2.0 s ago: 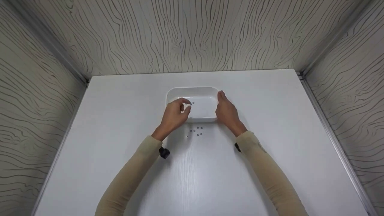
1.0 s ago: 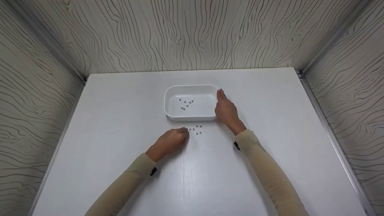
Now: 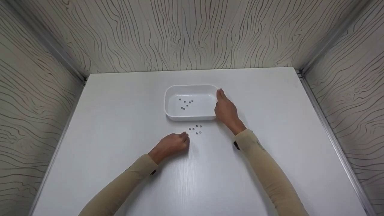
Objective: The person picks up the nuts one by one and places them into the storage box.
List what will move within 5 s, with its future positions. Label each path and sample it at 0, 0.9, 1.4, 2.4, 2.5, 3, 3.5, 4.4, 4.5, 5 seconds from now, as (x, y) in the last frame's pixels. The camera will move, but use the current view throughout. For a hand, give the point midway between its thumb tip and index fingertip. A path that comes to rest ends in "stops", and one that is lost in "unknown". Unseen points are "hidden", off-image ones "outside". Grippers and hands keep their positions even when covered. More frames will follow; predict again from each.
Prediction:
left hand: (188, 143) (193, 137) (195, 126) (193, 106) (192, 105) (191, 104) (191, 102) (196, 129) (196, 131) (194, 134)

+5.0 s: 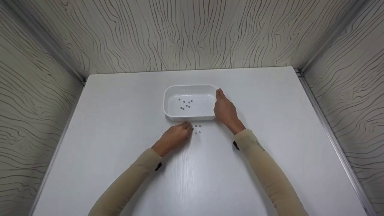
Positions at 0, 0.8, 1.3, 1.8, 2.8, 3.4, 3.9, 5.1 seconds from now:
left hand: (194, 134) (191, 134) (191, 135) (191, 141) (191, 146) (190, 146) (189, 146) (192, 140)

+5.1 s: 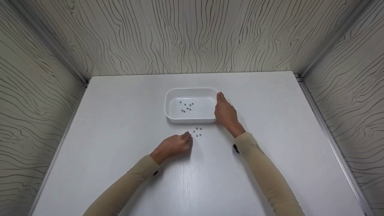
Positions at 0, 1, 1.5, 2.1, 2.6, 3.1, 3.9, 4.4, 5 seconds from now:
left hand: (192, 142) (193, 136) (197, 132) (196, 122) (195, 112) (192, 105) (191, 102) (188, 102) (184, 101)

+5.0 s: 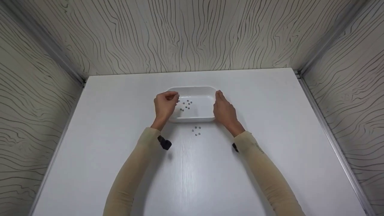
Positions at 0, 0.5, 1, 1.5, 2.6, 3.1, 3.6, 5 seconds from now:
left hand: (182, 100) (174, 99) stops
right hand: (221, 102) (221, 102) (221, 101) (223, 99) (215, 122) (209, 133) (206, 141) (209, 142)

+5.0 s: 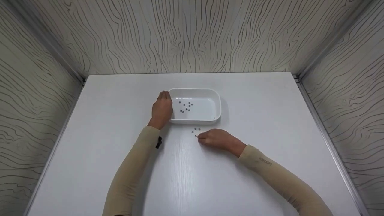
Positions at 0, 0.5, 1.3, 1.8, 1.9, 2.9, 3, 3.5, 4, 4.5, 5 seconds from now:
small metal nut: hidden hidden hidden hidden hidden (203, 113) (203, 110) (202, 105) (201, 101) (196, 102) (196, 102)
right hand: (208, 144) (208, 144) (207, 143) (206, 139) (206, 138) (208, 118) (208, 115) (208, 108) (209, 103) stops

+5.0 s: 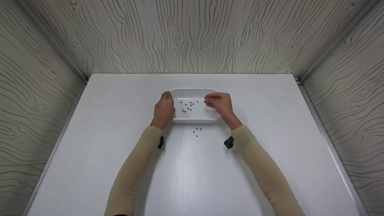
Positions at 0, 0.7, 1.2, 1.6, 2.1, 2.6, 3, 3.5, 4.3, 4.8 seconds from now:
right hand: (211, 103) (211, 108) (207, 126) (207, 135) (207, 138) (207, 138) (208, 139) (210, 139) (210, 139) (207, 138)

